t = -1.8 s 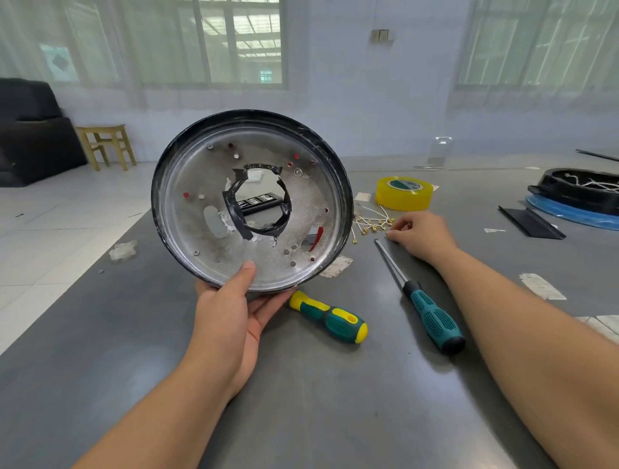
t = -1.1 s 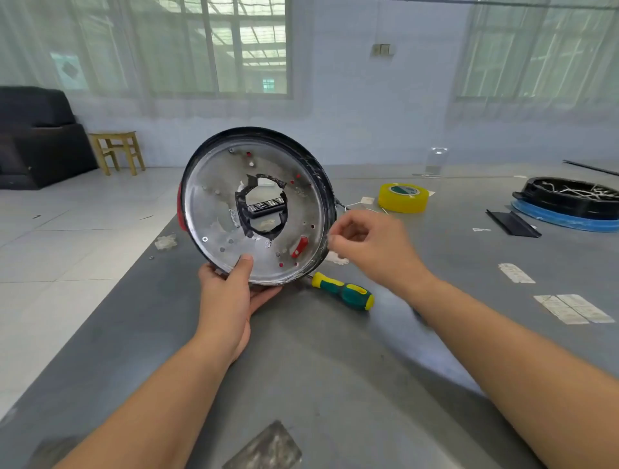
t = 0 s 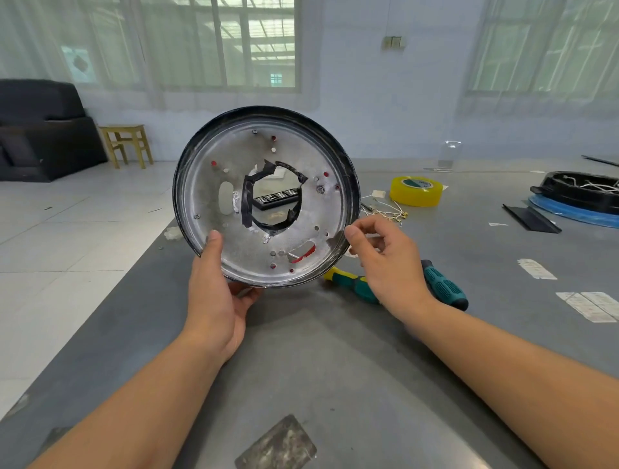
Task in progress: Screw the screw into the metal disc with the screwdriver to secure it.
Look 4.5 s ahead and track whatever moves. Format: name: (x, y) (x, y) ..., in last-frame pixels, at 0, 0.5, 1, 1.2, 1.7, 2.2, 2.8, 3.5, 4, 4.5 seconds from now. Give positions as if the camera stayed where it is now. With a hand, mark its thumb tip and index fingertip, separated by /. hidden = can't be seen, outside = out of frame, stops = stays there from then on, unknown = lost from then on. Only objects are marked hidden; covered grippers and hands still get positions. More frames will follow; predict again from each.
round metal disc with black rim and red housing: (267, 196) (271, 202) (265, 199) (265, 199) (262, 194) (262, 199) (260, 201) (271, 204) (276, 205) (283, 205)
small silver screw: hidden hidden hidden hidden hidden hidden (317, 250) (285, 278) (290, 278) (287, 285)
left hand: (216, 231)/(233, 233) (270, 264)/(250, 246) (255, 262)/(239, 238) (255, 259)/(236, 235) (257, 261)/(227, 232) (257, 261)/(230, 237) (255, 260)/(224, 238) (261, 261)/(230, 236) (263, 264)/(230, 236) (270, 263)/(229, 232)
right hand: (349, 226)/(347, 228) (345, 234)/(346, 236) (337, 238)/(340, 241) (337, 238)/(341, 240) (338, 239)/(341, 240) (337, 241)/(340, 244) (323, 248)/(323, 246) (289, 272)/(293, 269) (293, 274)/(293, 273) (285, 283)/(288, 276)

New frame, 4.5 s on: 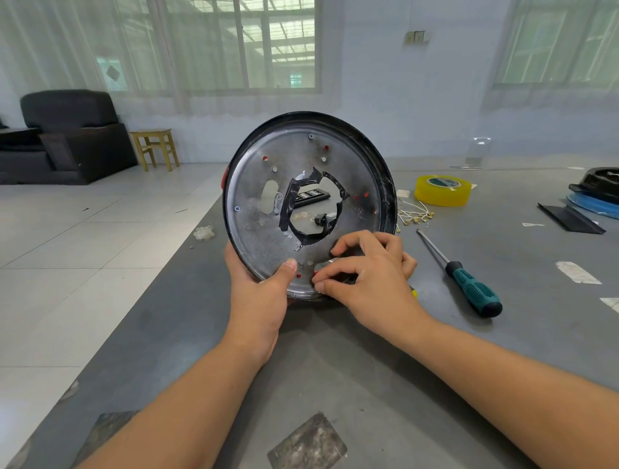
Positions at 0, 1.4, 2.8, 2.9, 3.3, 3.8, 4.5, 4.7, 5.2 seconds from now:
round metal disc with black rim and red housing: (309, 205) (308, 204) (228, 192) (227, 192) (232, 189) (250, 192) (260, 196) (270, 197) (279, 199)
green and yellow screwdriver: (414, 292) hidden (343, 293) (343, 293) (345, 293) (343, 294) (345, 296) (344, 299) (361, 312)
small silver screw: (314, 284) (315, 282) (263, 260) (263, 260) (264, 258) (265, 262) (271, 267) (276, 269) (279, 270)
left hand: (297, 262)/(257, 232) (294, 262)/(251, 228) (239, 252)/(197, 243) (238, 252)/(196, 243) (238, 250)/(192, 239) (244, 250)/(196, 231) (248, 253)/(203, 232) (253, 255)/(209, 231) (258, 256)/(216, 229)
right hand: (312, 282)/(315, 275) (320, 275)/(321, 266) (342, 295)/(335, 292) (343, 296)/(335, 291) (339, 297)/(334, 289) (335, 298)/(330, 277) (341, 288)/(354, 301) (335, 288)/(343, 290) (341, 289)/(343, 313)

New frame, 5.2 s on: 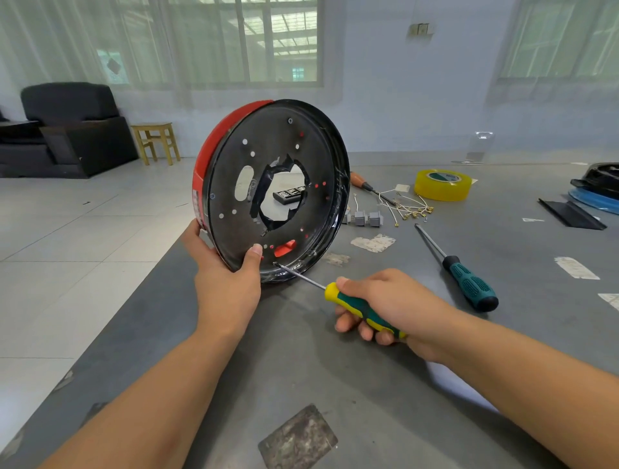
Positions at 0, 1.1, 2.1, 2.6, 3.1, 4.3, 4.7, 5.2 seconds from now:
round metal disc with black rim and red housing: (275, 191) (249, 197) (246, 197) (248, 197) (245, 196) (251, 196) (254, 195) (245, 189)
green and yellow screwdriver: (356, 306) (343, 260) (343, 258) (345, 258) (349, 270) (354, 266) (357, 271) (353, 261)
small silver screw: (275, 263) (263, 266) (260, 266) (264, 266) (261, 266) (265, 265) (267, 265) (267, 260)
left hand: (253, 249)/(211, 222) (239, 247)/(193, 230) (235, 249)/(190, 232) (237, 249)/(194, 230) (236, 249)/(192, 233) (241, 249)/(192, 227) (245, 251)/(194, 220) (242, 247)/(191, 227)
right hand: (336, 282)/(338, 307) (363, 241)/(364, 239) (359, 247)/(366, 254) (360, 240)/(378, 255) (358, 244)/(369, 272) (353, 266)/(369, 246) (361, 241)/(361, 268) (361, 235)/(372, 256)

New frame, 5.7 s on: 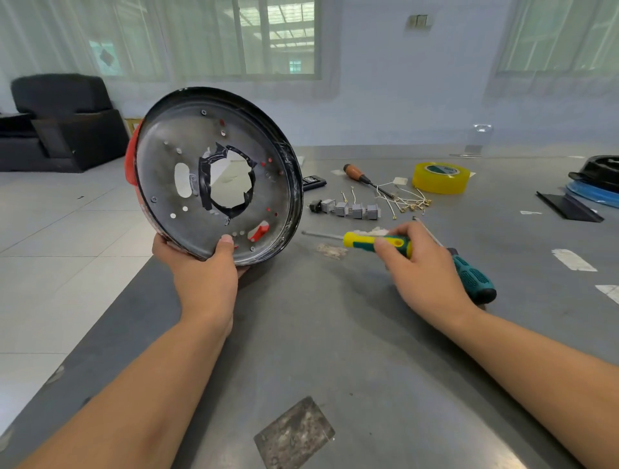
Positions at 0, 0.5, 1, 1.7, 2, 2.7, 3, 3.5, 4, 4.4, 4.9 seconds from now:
round metal disc with black rim and red housing: (218, 176) (275, 184) (321, 179) (305, 180) (309, 186) (288, 177) (288, 174) (284, 173) (293, 177) (296, 183) (301, 185)
green and yellow screwdriver: (371, 242) (348, 276) stops
small silver screw: (251, 249) (254, 254) (244, 229) (227, 193) (232, 199) (217, 192) (219, 187) (217, 187) (222, 184) (225, 188) (231, 187)
small silver screw: hidden hidden hidden hidden hidden hidden hidden hidden (405, 184) (333, 220) (322, 250)
left hand: (225, 237)/(173, 225) (214, 212)/(224, 210) (225, 200)/(263, 201) (290, 249)/(276, 228) (304, 247)/(281, 230) (285, 240)/(264, 224) (284, 239)/(263, 222) (283, 240)/(264, 220) (286, 241)/(262, 222) (286, 243)/(259, 225) (288, 243)/(265, 227)
right hand: (379, 237)/(385, 237) (375, 233)/(363, 229) (397, 218)/(389, 212) (355, 244)/(352, 236) (354, 252)/(349, 238) (463, 198)/(456, 207) (429, 213)/(430, 212) (417, 211)/(421, 213) (411, 182)/(408, 186) (342, 224)/(333, 221) (329, 252)/(327, 247)

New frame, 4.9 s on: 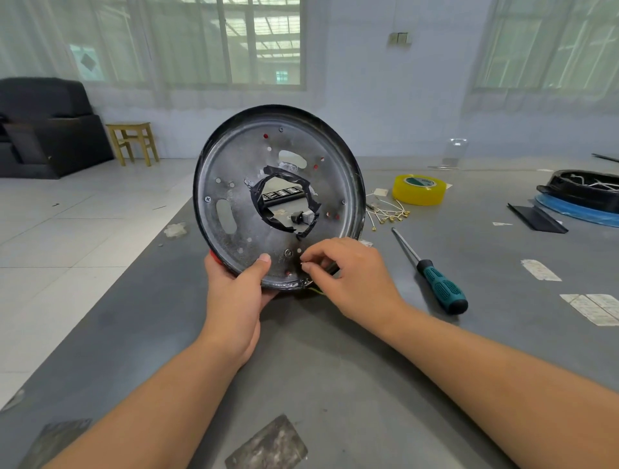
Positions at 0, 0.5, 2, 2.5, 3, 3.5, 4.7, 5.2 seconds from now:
round metal disc with black rim and red housing: (280, 197) (286, 195) (296, 194) (293, 194) (256, 189) (218, 189) (223, 194) (226, 193)
green and yellow screwdriver: (316, 290) (316, 290) (316, 290) (316, 290) (316, 290) (333, 293) (305, 310) (306, 309)
small silver screw: (208, 199) (214, 195) (224, 192) (222, 191) (184, 201) (147, 204) (154, 201) (158, 198)
small silver screw: (301, 263) (292, 277) (293, 274) (293, 274) (275, 264) (246, 259) (239, 266) (241, 267)
left hand: (266, 256)/(243, 239) (268, 256)/(254, 237) (276, 257)/(260, 237) (270, 258)/(255, 239) (250, 254)/(229, 240) (222, 248)/(199, 234) (219, 253)/(193, 234) (220, 253)/(195, 234)
right hand: (308, 265)/(305, 259) (293, 273)/(293, 270) (292, 276)/(296, 273) (303, 267)/(299, 264) (337, 298)/(340, 268) (333, 294)/(340, 291) (313, 313)/(299, 287) (310, 313)/(297, 286)

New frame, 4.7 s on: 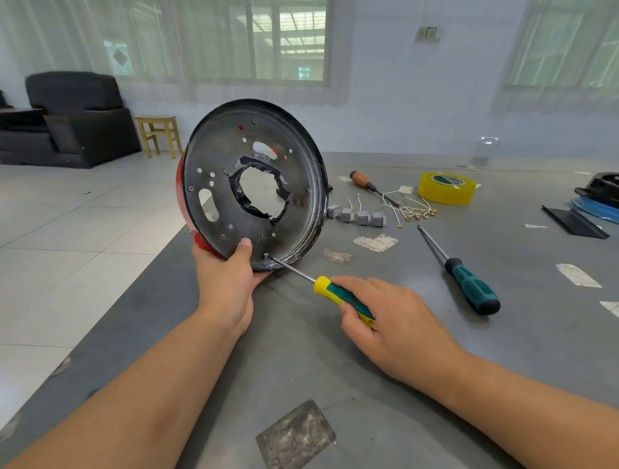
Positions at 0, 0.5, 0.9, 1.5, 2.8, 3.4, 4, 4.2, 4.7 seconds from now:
round metal disc with black rim and red housing: (254, 185) (258, 184) (271, 184) (275, 186) (261, 191) (269, 192) stops
green and yellow screwdriver: (341, 297) (342, 297) (345, 296) (353, 292) (352, 275) (358, 270) (355, 269) (356, 277) (354, 278)
small silver screw: (191, 189) (195, 186) (213, 181) (218, 181) hidden hidden hidden hidden hidden
left hand: (249, 242)/(224, 223) (250, 242)/(226, 222) (255, 239)/(230, 218) (259, 240)/(236, 216) (251, 242)/(226, 223) (255, 242)/(231, 223) stops
right hand: (342, 303)/(328, 279) (339, 304)/(326, 277) (339, 312)/(343, 282) (348, 304)/(362, 287) (364, 288)/(374, 266) (374, 261)/(383, 272) (360, 277)/(381, 256) (374, 255)/(378, 287) (376, 255)/(381, 287)

